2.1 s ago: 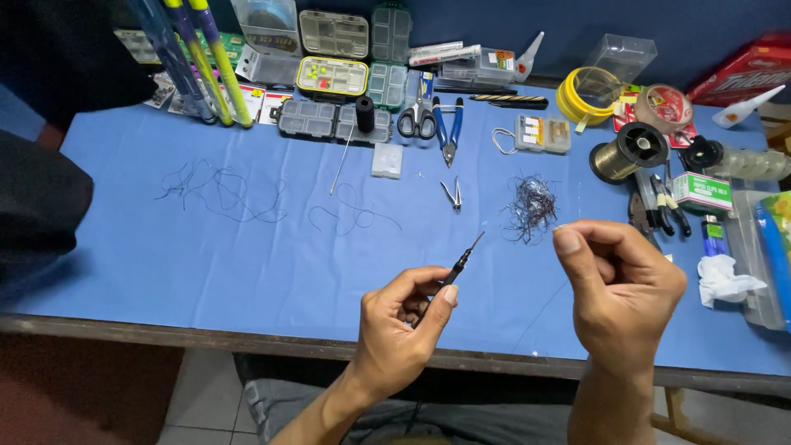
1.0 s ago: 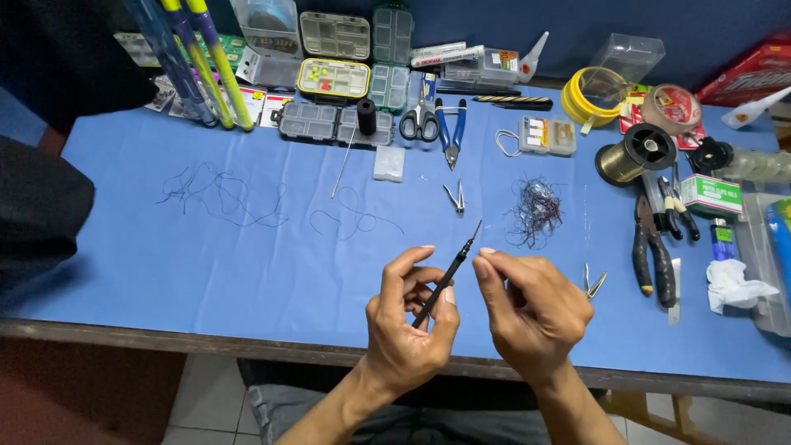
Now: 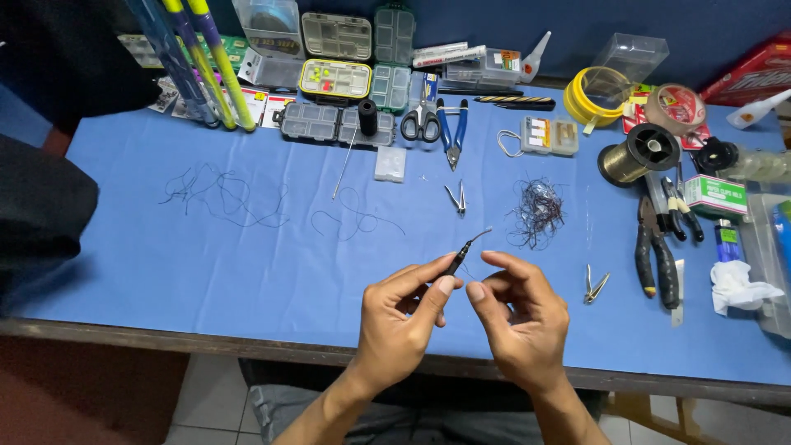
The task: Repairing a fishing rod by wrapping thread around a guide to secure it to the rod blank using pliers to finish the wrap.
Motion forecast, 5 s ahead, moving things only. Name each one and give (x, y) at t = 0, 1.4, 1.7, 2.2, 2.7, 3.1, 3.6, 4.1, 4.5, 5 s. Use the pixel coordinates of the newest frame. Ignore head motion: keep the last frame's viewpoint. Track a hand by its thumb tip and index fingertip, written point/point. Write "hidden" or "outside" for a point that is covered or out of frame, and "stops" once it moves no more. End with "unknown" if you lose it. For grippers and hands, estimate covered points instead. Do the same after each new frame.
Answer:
black telescopic fishing rod: (451, 268) (465, 263) (463, 273) (467, 266) (470, 270) stops
thin wrapping thread: (470, 274) (484, 323) (487, 324) (490, 329) (495, 335) (497, 338) (484, 278) stops
left hand: (450, 282)/(456, 255) (458, 275)/(456, 266) (454, 273)/(455, 268) (466, 279)/(459, 265) (460, 275)/(462, 272) (454, 274)/(456, 273) (459, 274)/(460, 277) (453, 269)/(454, 270) (459, 269)/(460, 272) (460, 269)/(460, 273)
right hand: (474, 287)/(487, 256) (475, 268)/(471, 255) (476, 269)/(473, 258) (475, 269)/(474, 259) (495, 272)/(493, 258) (500, 286)/(493, 273) (496, 284)/(488, 277) (488, 281)/(482, 277) (492, 280)/(489, 279) (489, 288)/(486, 286)

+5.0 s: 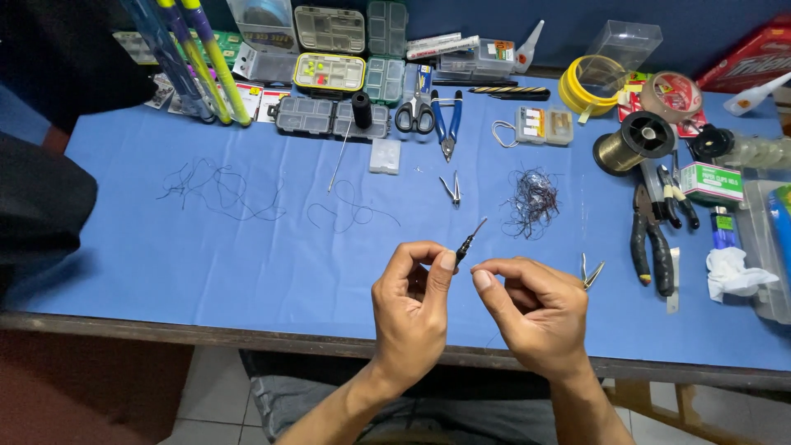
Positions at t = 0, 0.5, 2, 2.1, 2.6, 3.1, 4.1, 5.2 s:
thin wrapping thread: (471, 268) (470, 268) (468, 259) (467, 258) (467, 255) (482, 265) (493, 272) (492, 272)
left hand: (450, 257)/(451, 262) (449, 256)/(451, 261) (451, 252)/(442, 250) (444, 259)/(436, 251) (453, 276)/(455, 254) (448, 278)/(448, 249) (457, 267)/(458, 246) (458, 277)/(460, 258)
right hand: (480, 276)/(476, 275) (483, 272)/(477, 272) (473, 264)/(470, 271) (471, 262)/(469, 268) (473, 259)/(469, 263) (502, 272)/(497, 278) (518, 280)/(514, 289) (515, 279)/(509, 285)

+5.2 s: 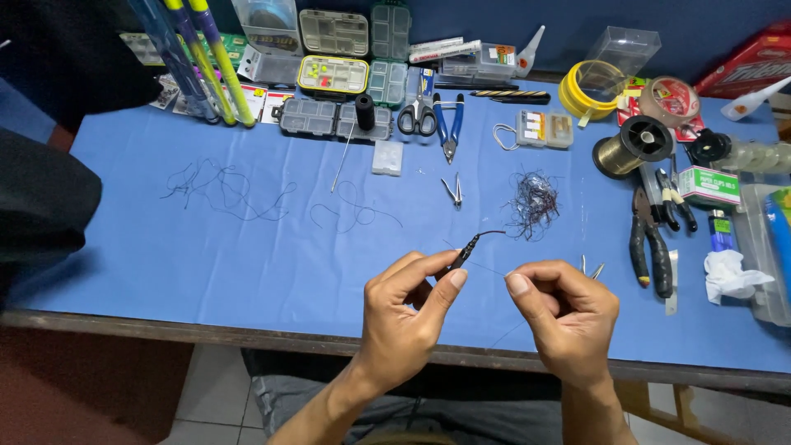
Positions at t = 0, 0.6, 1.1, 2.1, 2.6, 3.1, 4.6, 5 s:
left hand: (460, 275)/(462, 256) (460, 275)/(463, 253) (453, 272)/(472, 259) (466, 282)/(454, 273) (454, 277)/(471, 272) (456, 278)/(464, 275) stops

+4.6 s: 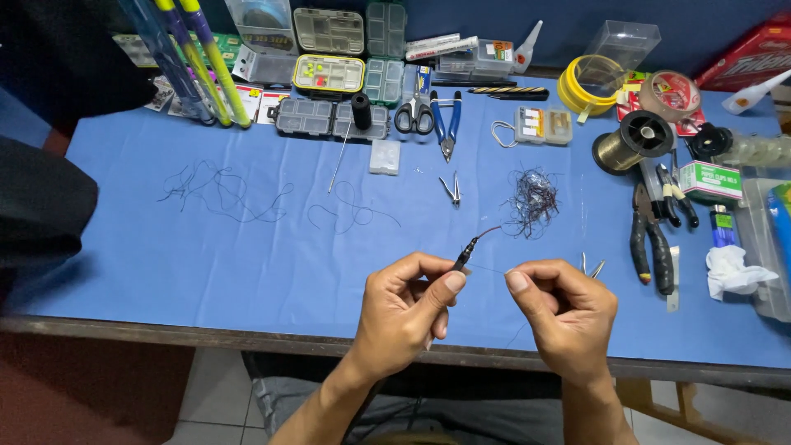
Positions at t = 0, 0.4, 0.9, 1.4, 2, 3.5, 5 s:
left hand: (459, 279)/(458, 279) (456, 275)/(459, 277) (453, 275)/(461, 276) (452, 276)/(466, 277) (461, 286)/(448, 277) (455, 282)/(457, 289) (454, 283)/(472, 287)

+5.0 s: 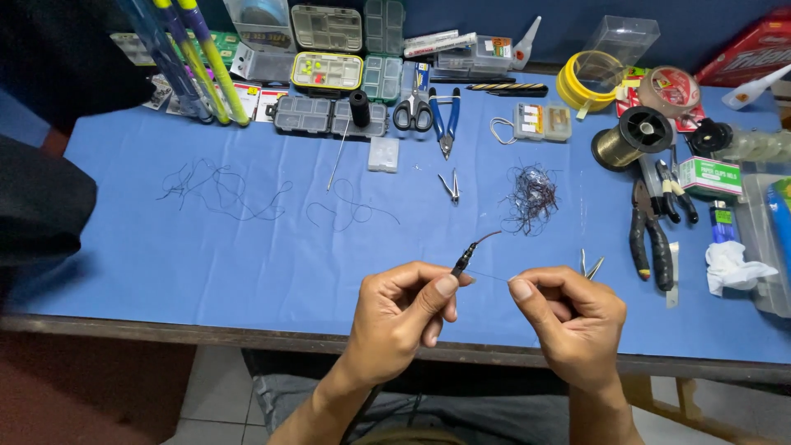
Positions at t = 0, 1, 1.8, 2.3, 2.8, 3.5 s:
black telescopic fishing rod: (457, 269) (458, 272) (460, 272) (457, 271) (453, 265) (431, 246)
thin wrapping thread: (496, 278) (496, 280) (496, 281) (494, 283) (490, 272) (460, 288)
left hand: (453, 281)/(471, 284) (453, 286)/(453, 290) (454, 284)/(473, 284) (463, 284)/(457, 279) (475, 270)/(475, 269) (449, 251)/(451, 249)
right hand: (519, 283)/(516, 289) (518, 284)/(516, 290) (518, 285)/(515, 293) (514, 288)/(512, 295) (501, 278)/(497, 281) (582, 268)/(594, 279)

